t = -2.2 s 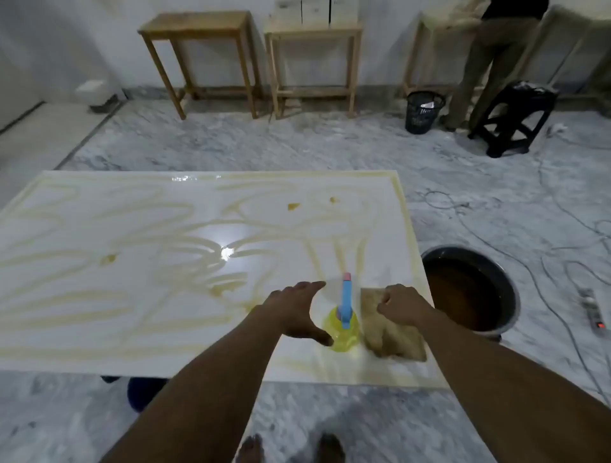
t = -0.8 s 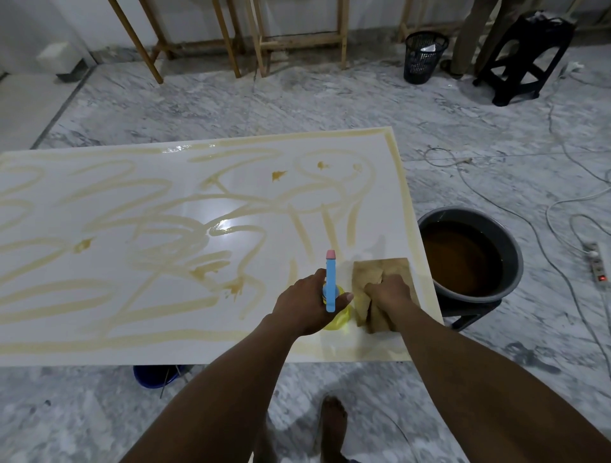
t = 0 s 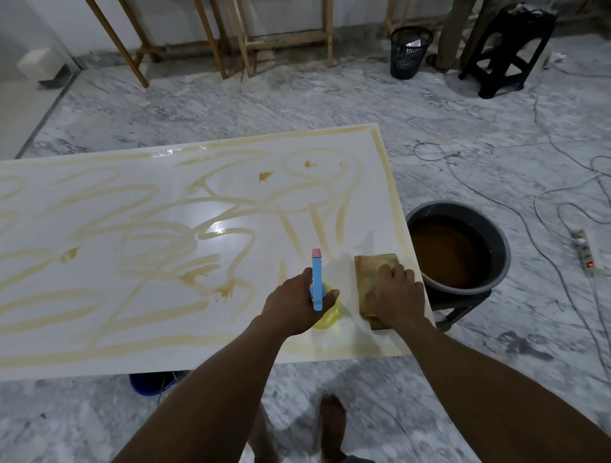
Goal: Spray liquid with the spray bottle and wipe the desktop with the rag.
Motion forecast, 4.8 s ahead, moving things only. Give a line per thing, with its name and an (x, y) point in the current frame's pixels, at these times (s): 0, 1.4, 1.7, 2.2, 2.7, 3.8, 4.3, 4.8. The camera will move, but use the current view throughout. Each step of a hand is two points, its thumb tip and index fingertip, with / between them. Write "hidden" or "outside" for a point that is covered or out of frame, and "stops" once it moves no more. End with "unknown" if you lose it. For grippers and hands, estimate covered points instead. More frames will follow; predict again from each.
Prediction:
yellow spray bottle with blue nozzle: (323, 305) (297, 304) (291, 312) (252, 302) (232, 268) (291, 183) (288, 198) (268, 260)
brown folded rag: (380, 288) (380, 238) (372, 237) (346, 256) (346, 251) (344, 151) (344, 180) (326, 257)
left hand: (341, 290)/(318, 298) (325, 245)/(329, 248) (354, 251)/(341, 268) (316, 246)/(293, 265) (271, 206)/(259, 223) (293, 147)/(292, 158) (292, 159)/(290, 171) (277, 205)/(274, 219)
right hand: (370, 288)/(385, 272) (396, 241)/(381, 219) (392, 229)/(373, 220) (361, 243)/(348, 237) (350, 240)/(342, 238) (329, 154)/(336, 138) (332, 183)/(329, 168) (314, 259)/(311, 239)

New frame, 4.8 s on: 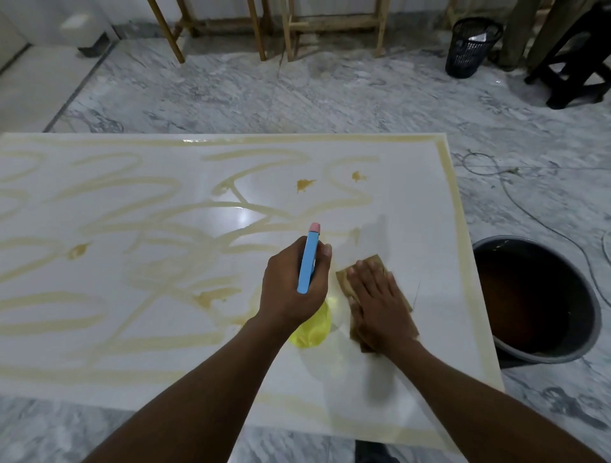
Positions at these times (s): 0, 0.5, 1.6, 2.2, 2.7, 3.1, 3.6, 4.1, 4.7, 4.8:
yellow spray bottle with blue nozzle: (309, 320) (307, 295) (313, 236) (268, 295) (177, 411) (231, 277) (251, 219) (232, 245) (168, 398) (161, 425)
brown folded rag: (372, 301) (395, 252) (376, 177) (337, 271) (297, 324) (343, 202) (351, 163) (319, 213) (300, 343) (289, 364)
left hand: (328, 245)/(320, 259) (322, 220)/(316, 239) (314, 183)/(312, 197) (271, 223)/(268, 237) (188, 306)/(195, 320) (236, 200)/(238, 218) (253, 165)/(254, 179) (230, 184)/(233, 200) (172, 308)/(180, 321) (167, 329)/(177, 339)
right hand: (355, 299)/(354, 272) (419, 228)/(384, 225) (356, 179)/(351, 165) (319, 283)/(306, 258) (330, 295)/(292, 300) (351, 193)/(340, 195) (337, 171)/(329, 159) (309, 224)/(293, 212) (288, 358)/(267, 336) (276, 374)/(256, 353)

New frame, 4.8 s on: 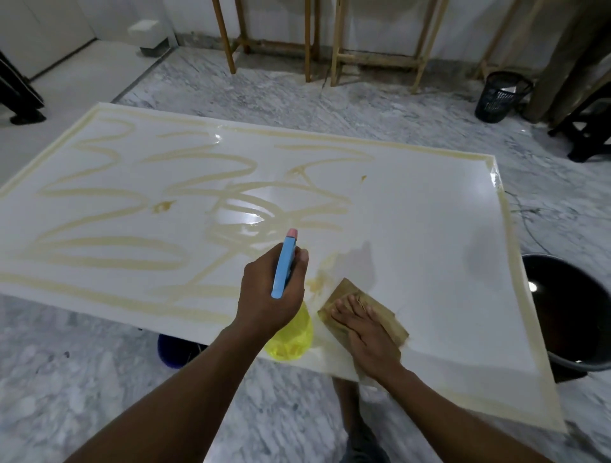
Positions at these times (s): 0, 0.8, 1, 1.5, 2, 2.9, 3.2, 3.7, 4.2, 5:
yellow spray bottle with blue nozzle: (288, 327) (333, 194) (328, 190) (307, 208) (252, 294) (250, 221) (268, 175) (263, 183) (223, 247) (159, 325)
brown folded rag: (363, 319) (396, 144) (379, 146) (364, 185) (341, 274) (351, 180) (344, 126) (346, 164) (318, 232) (280, 288)
left hand: (304, 249)/(300, 264) (336, 143)/(334, 158) (327, 144)/(327, 156) (307, 158)/(304, 174) (260, 219)/(258, 238) (261, 158)/(258, 176) (272, 127)/(270, 142) (269, 138)/(267, 153) (232, 183)/(231, 201) (184, 239)/(185, 258)
right hand: (352, 325)/(330, 308) (395, 128)/(387, 136) (385, 151)/(375, 147) (360, 194)/(343, 187) (337, 289)/(315, 273) (361, 177)/(350, 173) (352, 130)/(342, 129) (338, 171)/(329, 168) (312, 245)/(296, 233) (292, 270)/(285, 270)

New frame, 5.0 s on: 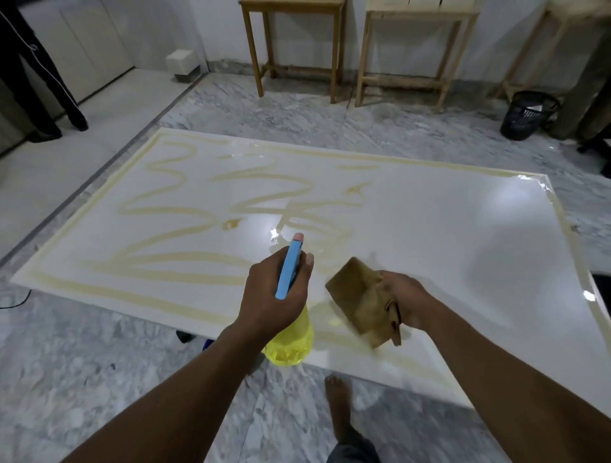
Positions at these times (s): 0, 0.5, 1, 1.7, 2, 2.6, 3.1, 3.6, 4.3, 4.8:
yellow spray bottle with blue nozzle: (288, 332) (315, 202) (310, 191) (286, 242) (260, 293) (268, 270) (293, 193) (295, 185) (280, 215) (221, 297)
brown folded rag: (364, 301) (396, 159) (382, 169) (360, 223) (342, 270) (335, 274) (357, 137) (358, 167) (344, 209) (316, 289)
left hand: (309, 253)/(303, 270) (320, 155)/(318, 169) (314, 153)/(313, 166) (291, 187)/(290, 204) (265, 225)/(263, 245) (275, 200)/(273, 221) (291, 150)/(291, 163) (294, 152)/(294, 161) (279, 170)/(279, 181) (226, 229)/(224, 249)
right hand: (376, 283)/(368, 284) (400, 148)/(389, 144) (377, 175)/(371, 173) (355, 232)/(343, 224) (336, 282)/(323, 270) (344, 258)/(343, 260) (358, 138)/(357, 142) (342, 174)/(340, 165) (333, 214)/(323, 207) (300, 300)/(291, 282)

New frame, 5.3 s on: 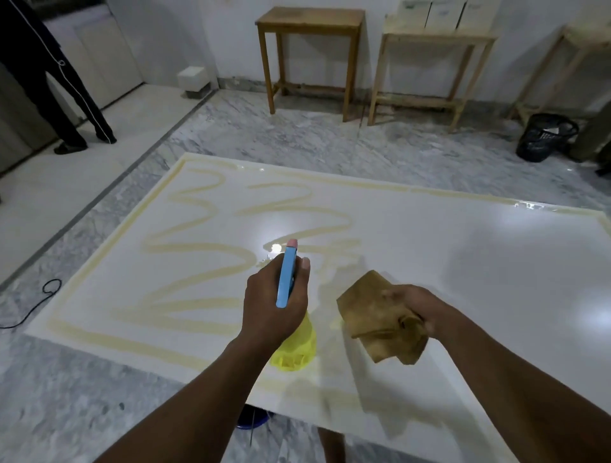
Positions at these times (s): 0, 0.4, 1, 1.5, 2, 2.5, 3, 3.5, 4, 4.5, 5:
yellow spray bottle with blue nozzle: (292, 338) (314, 235) (298, 243) (262, 328) (210, 431) (245, 301) (255, 238) (243, 263) (165, 396) (158, 399) (218, 245)
brown folded rag: (380, 317) (396, 176) (372, 217) (354, 291) (333, 374) (349, 279) (334, 191) (340, 239) (314, 329) (295, 345) (333, 196)
left hand: (304, 257)/(301, 279) (318, 184)/(315, 201) (300, 195)/(297, 210) (269, 259)/(266, 276) (225, 333)/(224, 350) (255, 230)/(251, 250) (260, 190)/(258, 205) (249, 206)/(246, 224) (181, 306)/(182, 323) (179, 302)/(181, 323) (225, 188)/(223, 206)
right hand: (383, 296)/(379, 303) (386, 163)/(392, 180) (364, 227)/(355, 221) (347, 307)/(331, 285) (324, 392)/(305, 366) (350, 265)/(345, 268) (347, 199)/(337, 193) (335, 250)/(322, 239) (308, 352)/(293, 327) (304, 326)/(298, 334) (329, 187)/(326, 189)

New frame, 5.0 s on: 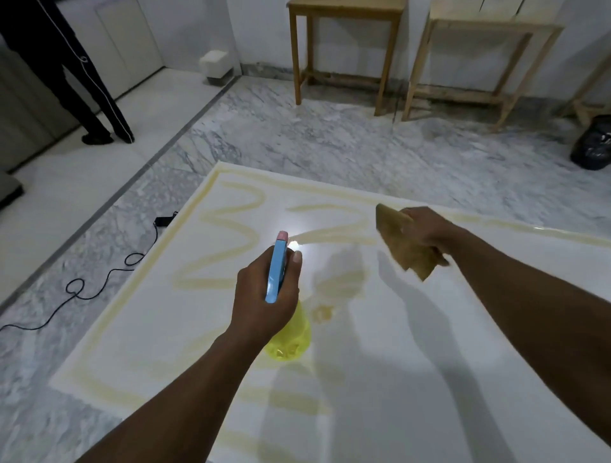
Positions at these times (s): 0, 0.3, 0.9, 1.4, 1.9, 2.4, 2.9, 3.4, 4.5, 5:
yellow spray bottle with blue nozzle: (286, 329) (296, 303) (276, 357) outside (168, 461) (247, 309) (217, 349) outside (242, 289) (250, 281)
brown folded rag: (406, 241) (388, 229) (374, 304) (347, 418) (349, 385) (358, 225) (355, 287) (329, 383) (349, 185) (348, 227)
left hand: (294, 251)/(290, 272) (300, 238)/(298, 255) (284, 277)/(280, 295) (190, 455)/(191, 461) (188, 352)/(190, 370) (253, 243)/(252, 258) (227, 274)/(226, 292) (148, 395)/(152, 412) (249, 228)/(248, 243) (259, 226)/(258, 241)
right hand: (401, 229)/(396, 230) (386, 242)/(373, 233) (372, 323)/(350, 309) (343, 448)/(320, 417) (338, 381)/(350, 372) (369, 238)/(355, 227) (355, 310)/(334, 291) (325, 415)/(306, 381) (358, 196)/(349, 190) (338, 241)/(330, 231)

